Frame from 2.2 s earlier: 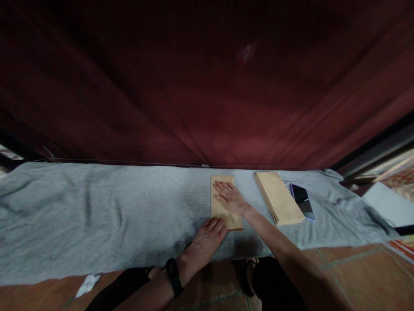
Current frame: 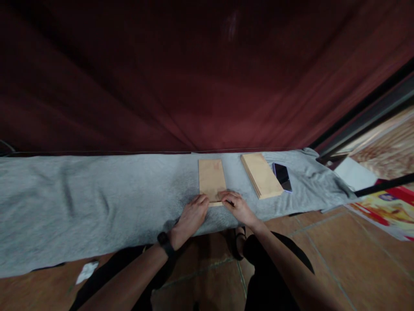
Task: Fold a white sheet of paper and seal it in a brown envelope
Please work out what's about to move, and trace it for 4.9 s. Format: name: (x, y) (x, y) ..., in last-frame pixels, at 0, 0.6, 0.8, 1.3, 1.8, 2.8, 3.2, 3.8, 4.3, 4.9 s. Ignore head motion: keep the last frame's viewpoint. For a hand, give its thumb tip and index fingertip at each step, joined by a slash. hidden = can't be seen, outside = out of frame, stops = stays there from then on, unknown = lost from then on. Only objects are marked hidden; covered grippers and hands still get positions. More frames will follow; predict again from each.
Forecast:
brown paper envelope: (212, 181) (213, 181) (213, 180) (214, 182) (213, 181) (210, 176) (208, 163) (215, 179) (217, 181) (217, 182)
left hand: (205, 206)/(209, 206) (204, 213)/(213, 205) (203, 215)/(212, 205) (197, 217)/(205, 208) (210, 217)/(212, 204) (214, 204)/(214, 200) (204, 183)/(206, 189) (219, 201)/(222, 210) (224, 217)/(227, 200) (220, 206)/(224, 195)
right hand: (223, 202)/(220, 203) (213, 219)/(209, 205) (216, 219)/(212, 205) (230, 214)/(224, 203) (216, 217)/(211, 205) (227, 189)/(223, 191) (225, 187)/(219, 190) (223, 197)/(224, 197) (232, 199)/(230, 194) (229, 201)/(225, 203)

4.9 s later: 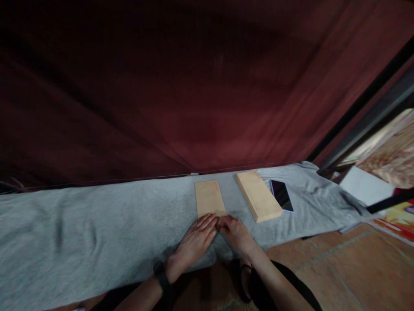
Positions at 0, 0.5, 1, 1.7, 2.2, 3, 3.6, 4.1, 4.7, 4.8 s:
left hand: (213, 233)/(218, 220) (215, 193)/(215, 184) (218, 205)/(221, 194) (219, 232)/(225, 217) (225, 263)/(224, 233) (231, 264)/(225, 233) (236, 260)/(228, 230) (238, 256)/(227, 230) (219, 240)/(223, 233) (219, 237)/(222, 232)
right hand: (224, 227)/(220, 229) (223, 226)/(221, 228) (223, 227)/(221, 229) (226, 225)/(221, 232) (217, 211)/(212, 210) (200, 206)/(198, 195) (216, 206)/(213, 195) (222, 221)/(216, 209) (229, 240)/(220, 235) (229, 242)/(220, 236)

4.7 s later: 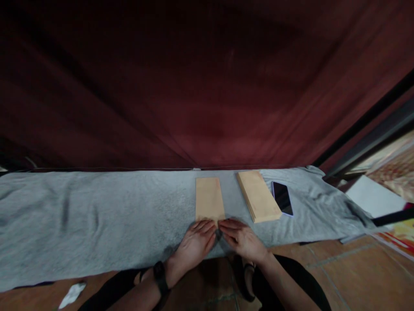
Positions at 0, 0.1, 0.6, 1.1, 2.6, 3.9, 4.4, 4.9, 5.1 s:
left hand: (214, 236)/(219, 229) (214, 233)/(218, 228) (224, 205)/(221, 193) (215, 194)/(207, 183) (226, 254)/(223, 228) (213, 229)/(216, 215) (222, 206)/(221, 194) (220, 207)/(217, 193) (216, 211)/(213, 196)
right hand: (224, 237)/(216, 231) (224, 238)/(216, 232) (226, 236)/(218, 233) (225, 236)/(217, 232) (216, 210)/(215, 197) (217, 250)/(214, 225) (226, 246)/(216, 229) (227, 243)/(216, 230) (227, 242)/(215, 230)

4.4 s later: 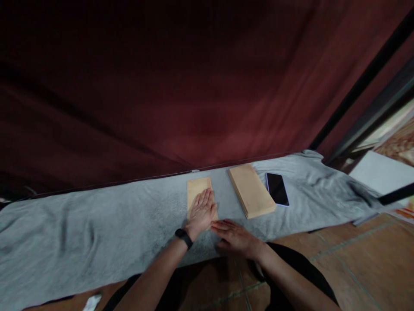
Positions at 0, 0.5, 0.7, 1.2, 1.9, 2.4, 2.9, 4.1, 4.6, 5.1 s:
left hand: (215, 206)/(213, 194) (212, 208)/(209, 194) (209, 213)/(205, 198) (207, 249)/(205, 228) (208, 250)/(197, 229) (205, 243)/(199, 228) (216, 222)/(217, 208) (213, 204)/(212, 192) (215, 238)/(217, 218) (217, 254)/(216, 226)
right hand: (219, 247)/(209, 231) (220, 244)/(208, 232) (220, 244)/(208, 232) (215, 240)/(208, 228) (220, 240)/(213, 228) (221, 236)/(214, 227) (222, 232)/(212, 228) (222, 231)/(214, 230) (220, 224)/(214, 226) (211, 216)/(206, 205)

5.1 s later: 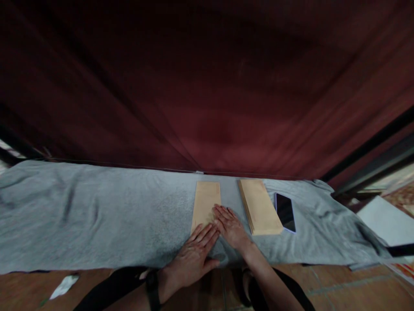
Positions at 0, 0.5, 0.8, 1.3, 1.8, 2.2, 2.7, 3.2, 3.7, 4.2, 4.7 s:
brown paper envelope: (207, 206) (207, 206) (207, 206) (207, 206) (207, 206) (207, 206) (197, 190) (208, 202) (216, 207) stops
left hand: (217, 263)/(222, 233) (217, 269)/(222, 237) (217, 266)/(223, 238) (206, 263)/(210, 235) (199, 258)/(199, 234) (205, 238)/(205, 231) (200, 209)/(199, 209) (214, 223)/(216, 236) (223, 262)/(228, 235) (219, 260)/(223, 232) (213, 240)/(219, 220)
right hand: (216, 222)/(212, 210) (214, 207)/(216, 195) (214, 216)/(214, 203) (221, 252)/(214, 233) (230, 247)/(220, 236) (225, 229)/(221, 225) (222, 217)/(218, 215) (220, 222)/(221, 223) (229, 230)/(228, 227) (214, 251)/(215, 228) (214, 259)/(213, 236)

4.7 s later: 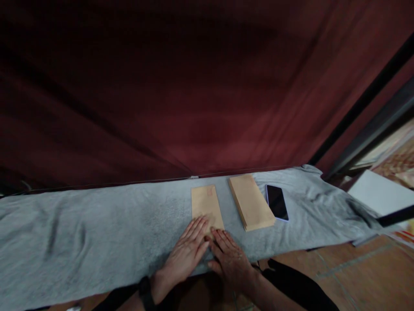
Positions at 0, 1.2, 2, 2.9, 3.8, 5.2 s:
left hand: (206, 244)/(210, 223) (217, 209)/(218, 198) (208, 257)/(210, 233) (214, 269)/(212, 241) (213, 274)/(212, 242) (198, 244)/(202, 234)
right hand: (211, 263)/(207, 241) (208, 267)/(207, 239) (215, 264)/(213, 238) (222, 260)/(221, 238) (220, 259)/(216, 238) (218, 250)/(216, 234)

